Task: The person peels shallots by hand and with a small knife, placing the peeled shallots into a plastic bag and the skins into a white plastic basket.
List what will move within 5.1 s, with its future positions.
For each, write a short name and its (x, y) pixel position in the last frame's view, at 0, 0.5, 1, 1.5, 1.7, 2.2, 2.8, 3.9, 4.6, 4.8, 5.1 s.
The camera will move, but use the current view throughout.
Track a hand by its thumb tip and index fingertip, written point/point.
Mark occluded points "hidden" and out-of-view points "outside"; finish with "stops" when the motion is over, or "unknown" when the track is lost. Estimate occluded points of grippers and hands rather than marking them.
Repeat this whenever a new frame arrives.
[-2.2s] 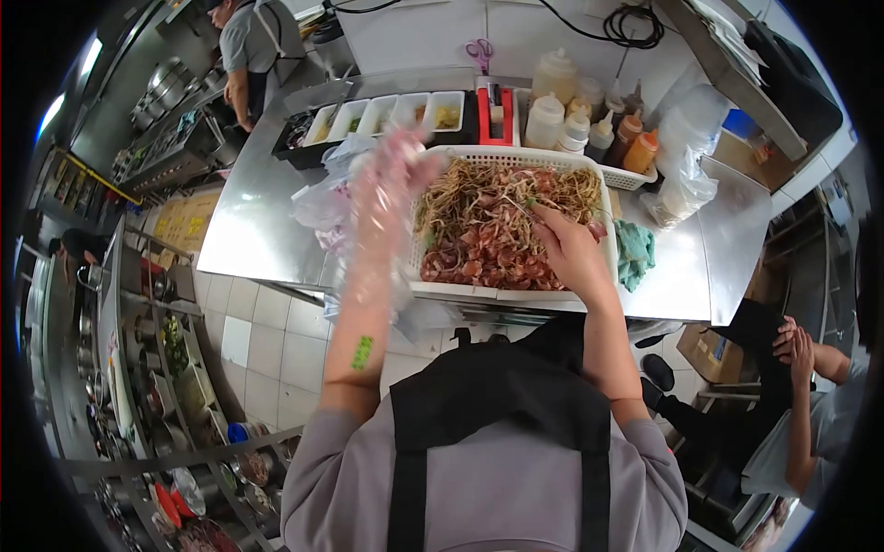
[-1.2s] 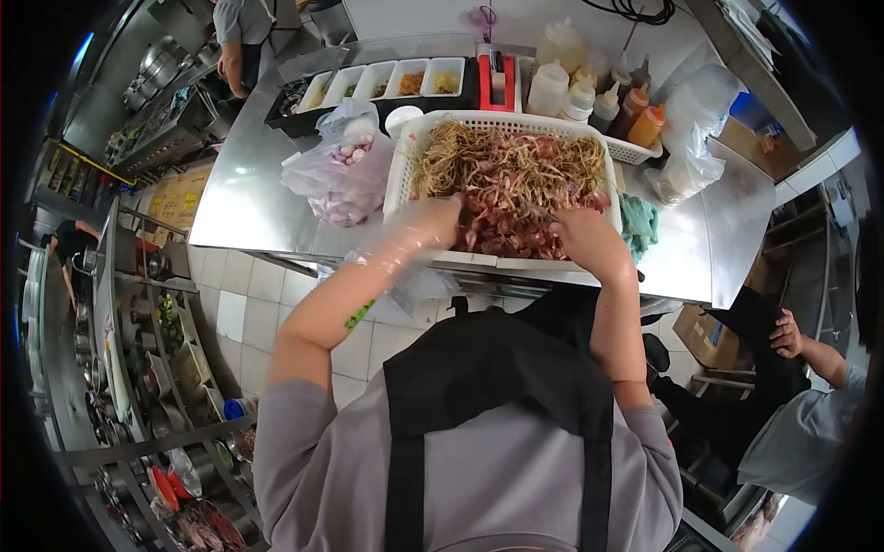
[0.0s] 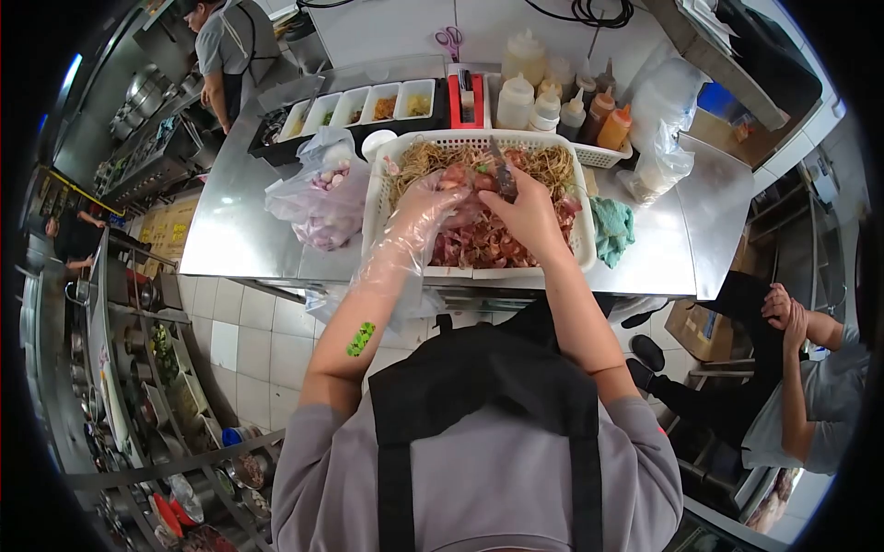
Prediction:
small paring knife: (501, 168) (494, 179) (492, 181) (490, 184) (478, 200) (485, 192) (477, 194) (477, 202) (472, 191) (473, 186) (464, 170)
reddish shallot: (454, 177) (475, 177) (471, 188) (468, 198) (464, 204) (472, 192) (471, 193) (461, 202) (452, 196) (454, 191) (449, 184)
left hand: (468, 189)/(469, 180) (479, 186)/(483, 176) (471, 198)/(470, 186) (474, 207)/(476, 194) (473, 210)/(476, 199) (478, 199)/(482, 190) (467, 198)/(469, 178) (458, 207)/(464, 195) (455, 197)/(462, 193) (462, 194)/(468, 190) (463, 186)/(466, 177)
right hand: (481, 195)/(490, 176) (480, 201)/(493, 173) (500, 196)/(500, 190) (494, 205)/(494, 170) (487, 217)/(484, 187) (485, 208)/(489, 191) (479, 202)/(486, 203) (487, 219)/(477, 189) (478, 209)/(477, 186) (476, 200)/(480, 183) (472, 191)/(486, 182)

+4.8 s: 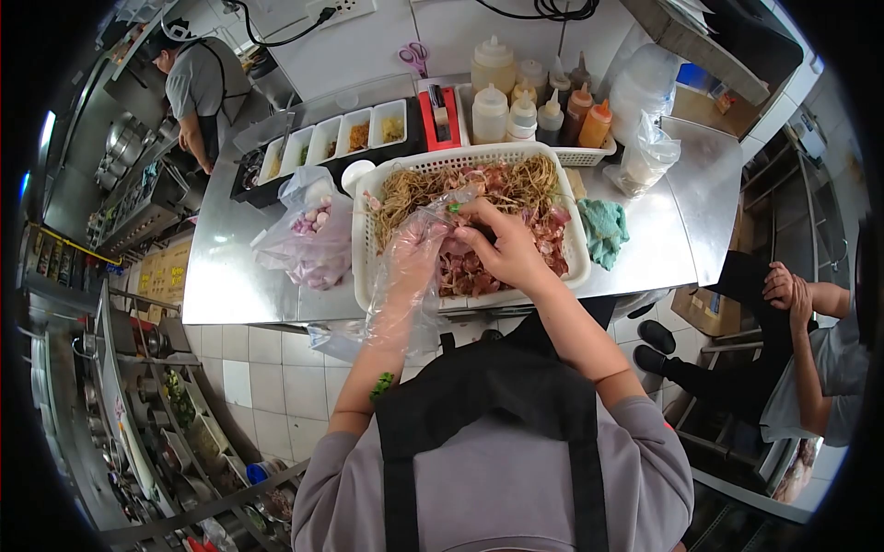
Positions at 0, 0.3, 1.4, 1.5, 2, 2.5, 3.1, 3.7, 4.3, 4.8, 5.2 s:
small paring knife: (454, 219) (443, 204) (437, 231) (435, 233) (445, 229) (446, 231) (442, 226) (443, 225) (457, 202) (432, 222) (422, 221)
reddish shallot: (437, 224) (431, 218) (419, 222) (417, 222) (429, 220) (431, 219) (426, 221) (426, 219) (435, 208) (417, 211) (416, 219)
left hand: (445, 226)/(451, 220) (444, 218)/(447, 207) (407, 232)/(413, 208) (417, 227)/(414, 210) (440, 234)/(427, 197) (435, 224)/(432, 196) (427, 224)/(433, 204) (429, 223)/(425, 201) (428, 220)/(427, 204) (418, 225)/(414, 204) (419, 224)/(417, 204)
right hand: (459, 234)/(461, 215) (454, 224)/(466, 212) (451, 246)/(437, 220) (447, 251)/(433, 223) (460, 249)/(446, 217) (465, 246)/(450, 218) (452, 242)/(442, 216) (454, 237)/(444, 218) (465, 218)/(456, 192) (444, 245)/(432, 211) (436, 236)/(433, 219)

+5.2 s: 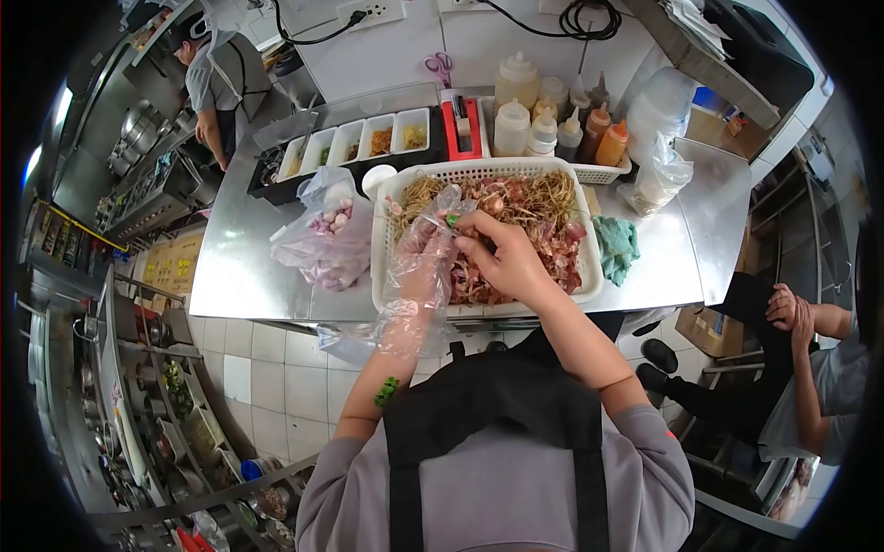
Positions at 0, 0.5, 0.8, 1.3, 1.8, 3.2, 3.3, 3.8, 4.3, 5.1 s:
small paring knife: (447, 228) (457, 232) (447, 230) (473, 214) (469, 235) (469, 234) (470, 235) (474, 229) (480, 232) (478, 237)
reddish shallot: (441, 226) (446, 234) (443, 234) (456, 225) (452, 225) (455, 225) stops
left hand: (443, 231)/(442, 212) (451, 236)/(446, 218) (451, 235)/(448, 214) (452, 229)/(453, 213) (453, 232)/(457, 212) (453, 230)/(461, 216) (454, 230)/(460, 217) (458, 232)/(461, 220) (464, 232)/(467, 219) (460, 232)/(459, 218)
right hand: (461, 243)/(458, 227) (463, 247)/(464, 234) (464, 244)/(466, 232) (483, 228)/(485, 214) (485, 251)/(474, 222) (487, 249)/(476, 225) (487, 249)/(476, 225) (488, 241)/(479, 220) (492, 248)/(484, 223) (485, 250)/(476, 230)

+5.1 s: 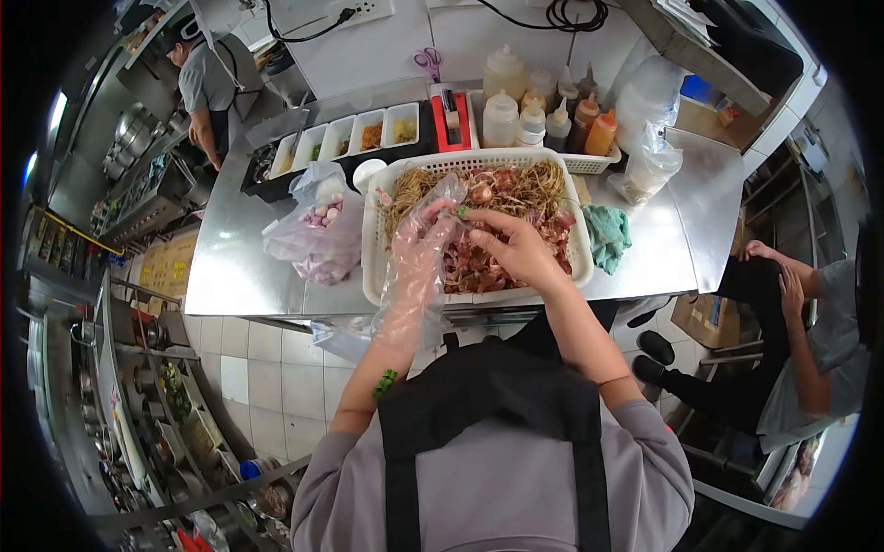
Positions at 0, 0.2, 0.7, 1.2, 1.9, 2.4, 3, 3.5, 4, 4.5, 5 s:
small paring knife: (466, 224) (466, 211) (481, 192) (446, 220) (454, 218) (472, 207) (477, 208) (454, 220) (464, 217) stops
reddish shallot: (447, 218) (445, 215) (435, 209) (426, 207) (435, 212) (449, 216) (436, 209) (438, 216) stops
left hand: (448, 220)/(447, 206) (446, 210)/(446, 194) (424, 215)/(426, 196) (428, 213)/(423, 199) (441, 219)/(435, 199) (450, 219)/(447, 201) (437, 216)/(429, 197) (446, 225)/(436, 205) (450, 221)/(442, 202) (448, 220)/(438, 205) (442, 218)/(439, 201)
right hand: (473, 236)/(464, 217) (473, 221)/(466, 203) (488, 211)/(489, 190) (459, 233)/(458, 201) (465, 231)/(455, 208) (482, 218)/(474, 201) (491, 222)/(489, 198) (467, 234)/(459, 210) (476, 228)/(467, 207) (468, 236)/(459, 214) (473, 231)/(464, 210)

